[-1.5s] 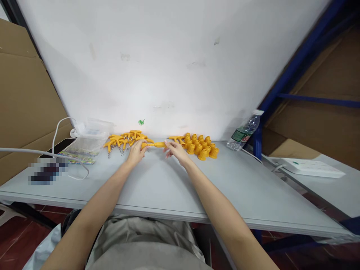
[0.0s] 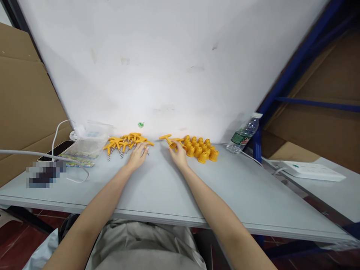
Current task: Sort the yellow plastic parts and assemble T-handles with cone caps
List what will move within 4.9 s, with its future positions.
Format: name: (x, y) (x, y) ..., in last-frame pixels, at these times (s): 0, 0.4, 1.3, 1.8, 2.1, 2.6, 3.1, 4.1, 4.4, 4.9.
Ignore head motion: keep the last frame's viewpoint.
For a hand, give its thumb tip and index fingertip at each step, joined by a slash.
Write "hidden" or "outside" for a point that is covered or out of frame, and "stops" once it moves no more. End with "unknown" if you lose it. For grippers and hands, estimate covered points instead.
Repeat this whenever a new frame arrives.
yellow cone cap: (190, 151) (190, 151) (173, 152) (164, 153) (164, 153) (164, 153) stops
yellow corkscrew T-handle: hidden hidden hidden hidden (135, 140) (138, 139) (140, 145) (147, 151) stops
left hand: (147, 148)/(150, 144) (147, 149)/(149, 146) (147, 151)/(150, 148) (137, 149)/(142, 145) (135, 146)/(140, 141) (140, 144)/(144, 142) (136, 147)/(139, 143) (145, 153)/(148, 148) stops
right hand: (168, 145)/(170, 142) (171, 150)/(170, 144) (186, 151)/(183, 148) (161, 157)/(163, 155) (161, 156)/(163, 155) (162, 156)/(164, 153) (164, 155)/(164, 150) (162, 151)/(162, 144) (161, 152)/(160, 145) (165, 142)/(165, 155)

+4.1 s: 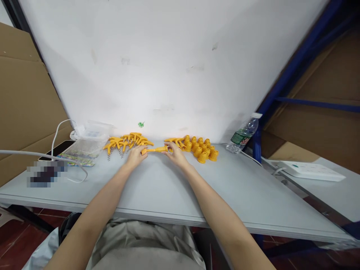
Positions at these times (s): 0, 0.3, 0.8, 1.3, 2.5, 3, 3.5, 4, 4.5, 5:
yellow corkscrew T-handle: (147, 151) (146, 151) (147, 150) (147, 150) (146, 151) (153, 145) (163, 141) stops
left hand: (145, 153)/(148, 148) (145, 153)/(147, 148) (146, 152)/(148, 148) (146, 152)/(149, 148) (149, 151)/(148, 148) (148, 150)/(146, 140) (147, 152)/(149, 145) stops
right hand: (162, 151)/(162, 144) (161, 152)/(160, 144) (165, 142)/(165, 155) (164, 142)/(166, 155) (162, 149)/(161, 145) (162, 148)/(163, 142) (167, 149)/(162, 146) (166, 150)/(166, 141) (193, 148)/(189, 142) (191, 148)/(187, 145)

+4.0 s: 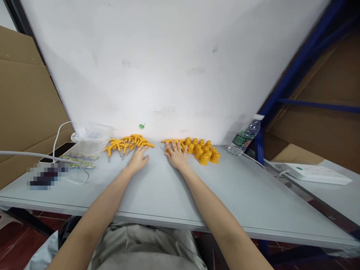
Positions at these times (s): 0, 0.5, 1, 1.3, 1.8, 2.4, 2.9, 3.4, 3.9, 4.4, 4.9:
yellow cone cap: (199, 154) hidden hidden hidden (168, 156) (159, 156) (160, 156) (160, 156) (160, 155) (160, 154) (166, 153)
yellow corkscrew T-handle: hidden hidden hidden hidden hidden hidden (122, 140) (121, 138) (129, 134) (138, 158) (140, 158)
left hand: (147, 155)/(150, 148) (147, 155)/(150, 148) (147, 155)/(150, 149) (147, 155)/(150, 149) (140, 152)/(144, 148) (124, 144)/(126, 140) (126, 143)/(128, 142) (123, 136)/(125, 134) (130, 131)/(132, 127) (141, 150)/(143, 146) (146, 157)/(148, 152)
right hand: (167, 152)/(167, 143) (194, 150)/(190, 143) (192, 150)/(188, 146) (192, 150)/(188, 146) (167, 153)/(167, 151) (157, 160)/(160, 156) (158, 160)/(159, 156) (157, 160)/(159, 156) (156, 158)/(159, 156) (156, 159)/(160, 156) (165, 156)/(164, 151)

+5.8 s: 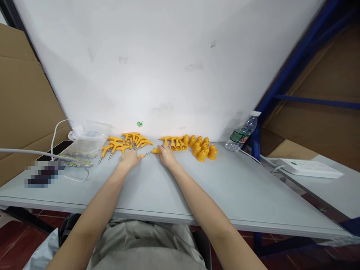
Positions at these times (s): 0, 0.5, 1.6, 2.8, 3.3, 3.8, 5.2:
yellow cone cap: (157, 151) (157, 152) (160, 149) (157, 148) (157, 147) (160, 143) (160, 145)
yellow corkscrew T-handle: (139, 157) (143, 153) (144, 149) (143, 148) (143, 148) (160, 135) (162, 139)
yellow cone cap: hidden (197, 151) (197, 151) (197, 151) (197, 151) (197, 151) (186, 156)
left hand: (142, 156)/(136, 156) (144, 157)/(142, 151) (143, 152)/(144, 147) (147, 150)/(144, 146) (144, 150)/(144, 143) (142, 151)/(144, 143) (137, 150)/(140, 149)
right hand: (162, 152)/(156, 147) (159, 154)/(156, 146) (162, 142)/(162, 153) (159, 146)/(159, 148) (159, 146)/(160, 146) (163, 147)/(156, 144) (185, 149)/(184, 147)

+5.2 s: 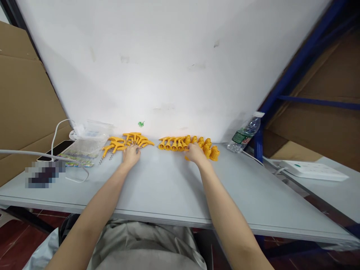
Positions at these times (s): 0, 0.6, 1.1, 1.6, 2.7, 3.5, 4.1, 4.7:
yellow cone cap: (187, 157) (166, 152) (161, 155) (157, 152) (160, 149) (162, 149) stops
yellow corkscrew T-handle: (119, 145) (119, 144) (121, 145) (135, 146) (145, 149) stops
left hand: (138, 150)/(141, 149) (126, 151)/(128, 149) (125, 150)/(129, 146) (131, 148)/(135, 145) (145, 151)/(147, 147) (146, 149)/(148, 145) (146, 149)/(148, 145) (149, 150)/(148, 145)
right hand: (187, 150)/(185, 147) (162, 156)/(166, 156) (164, 158)/(162, 151) (159, 157)/(158, 150) (162, 148)/(165, 154) (166, 141)/(165, 155) (165, 140)/(166, 154) (163, 147)/(162, 143)

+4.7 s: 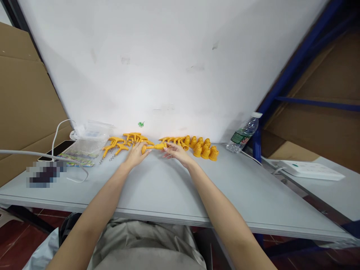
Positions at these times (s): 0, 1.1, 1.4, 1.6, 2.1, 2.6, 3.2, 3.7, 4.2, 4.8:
yellow corkscrew T-handle: (146, 149) (146, 148) (158, 137) (155, 134) (160, 139) stops
yellow cone cap: (197, 151) (197, 151) (197, 151) (197, 151) (197, 151) (197, 151) (192, 151) (166, 151) stops
yellow corkscrew T-handle: (121, 148) (121, 148) (121, 148) (121, 148) (121, 148) (121, 148) (121, 148) (121, 148) (120, 146) (122, 139)
left hand: (149, 150)/(148, 145) (150, 151)/(148, 144) (147, 150)/(144, 139) (146, 151)/(145, 142) (146, 153)/(147, 145) (146, 154)/(148, 147) (147, 155)/(149, 149) (146, 155)/(149, 153) (125, 148)/(127, 143) (127, 139)/(121, 137)
right hand: (163, 148)/(162, 143) (162, 146)/(162, 145) (161, 145)/(162, 138) (160, 146)/(153, 141) (155, 148)/(154, 144) (160, 146)/(160, 142) (190, 146)/(191, 144) (161, 155)/(164, 152) (160, 155)/(163, 156) (163, 155)/(162, 149)

